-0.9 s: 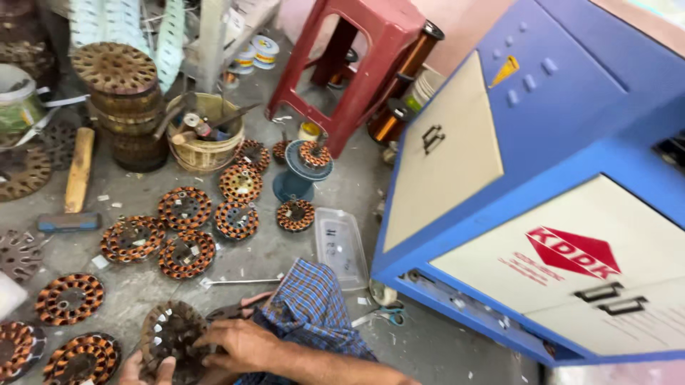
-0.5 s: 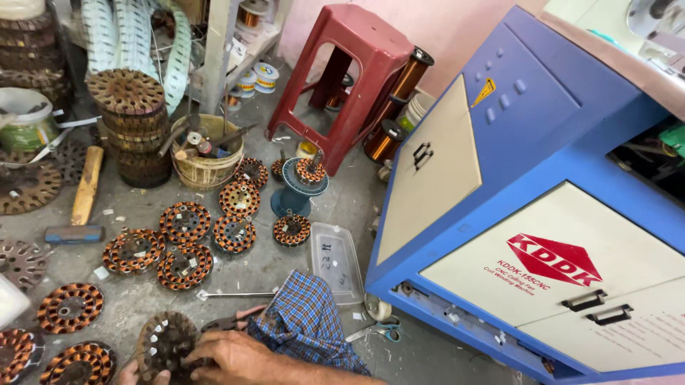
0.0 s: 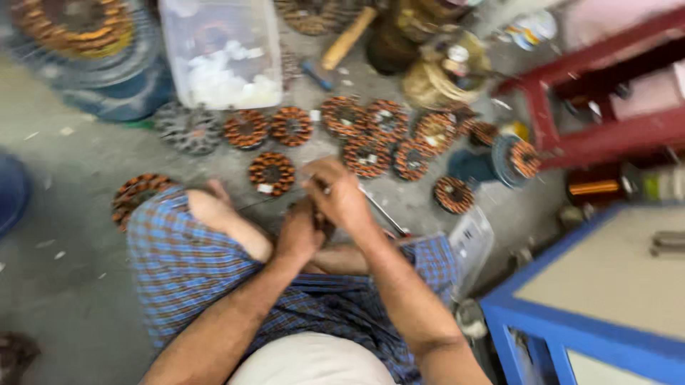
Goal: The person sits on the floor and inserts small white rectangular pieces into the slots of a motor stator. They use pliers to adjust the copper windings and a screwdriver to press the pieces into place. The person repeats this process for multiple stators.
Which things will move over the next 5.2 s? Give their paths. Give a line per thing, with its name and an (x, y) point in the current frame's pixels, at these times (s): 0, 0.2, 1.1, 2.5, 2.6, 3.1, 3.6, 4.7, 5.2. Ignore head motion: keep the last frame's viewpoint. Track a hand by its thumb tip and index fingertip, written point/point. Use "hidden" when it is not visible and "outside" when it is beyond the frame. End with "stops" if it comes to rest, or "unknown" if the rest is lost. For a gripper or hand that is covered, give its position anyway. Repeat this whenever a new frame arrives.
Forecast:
brown unwound stator core: (321, 214) (317, 213) (310, 213) (318, 224) (316, 226) (311, 229) (311, 229) (310, 231) (309, 217)
small white insulation piece: hidden hidden hidden (320, 252) (321, 236) (317, 227) (314, 219) hidden hidden
left hand: (320, 218)/(314, 202) (311, 224)/(300, 197) (298, 215)/(286, 194) (314, 252)/(311, 249) (311, 240)/(304, 232) (309, 229)/(302, 211) (308, 229)/(300, 214) (308, 229)/(298, 215) (307, 235)/(294, 209)
right hand: (305, 184)/(304, 170) (259, 123)/(254, 114) (269, 111)/(274, 106) (324, 259)/(326, 247) (325, 242)/(326, 232) (317, 222)/(317, 216) (316, 223)/(319, 213) (317, 228)/(316, 216) (280, 145)/(277, 134)

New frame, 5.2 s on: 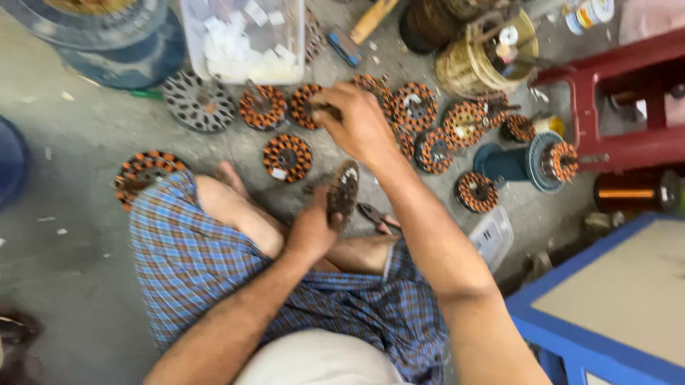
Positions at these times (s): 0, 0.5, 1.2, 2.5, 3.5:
brown unwound stator core: (342, 194) (347, 185) (341, 214) stops
left hand: (339, 213)/(327, 184) (347, 196)/(336, 179) (345, 204)/(342, 195) (343, 215)/(338, 196) (340, 214)/(335, 195)
right hand: (321, 116)/(318, 104) (263, 70)/(260, 60) (357, 199)/(351, 185) (348, 197)/(349, 194) (350, 201)/(352, 192)

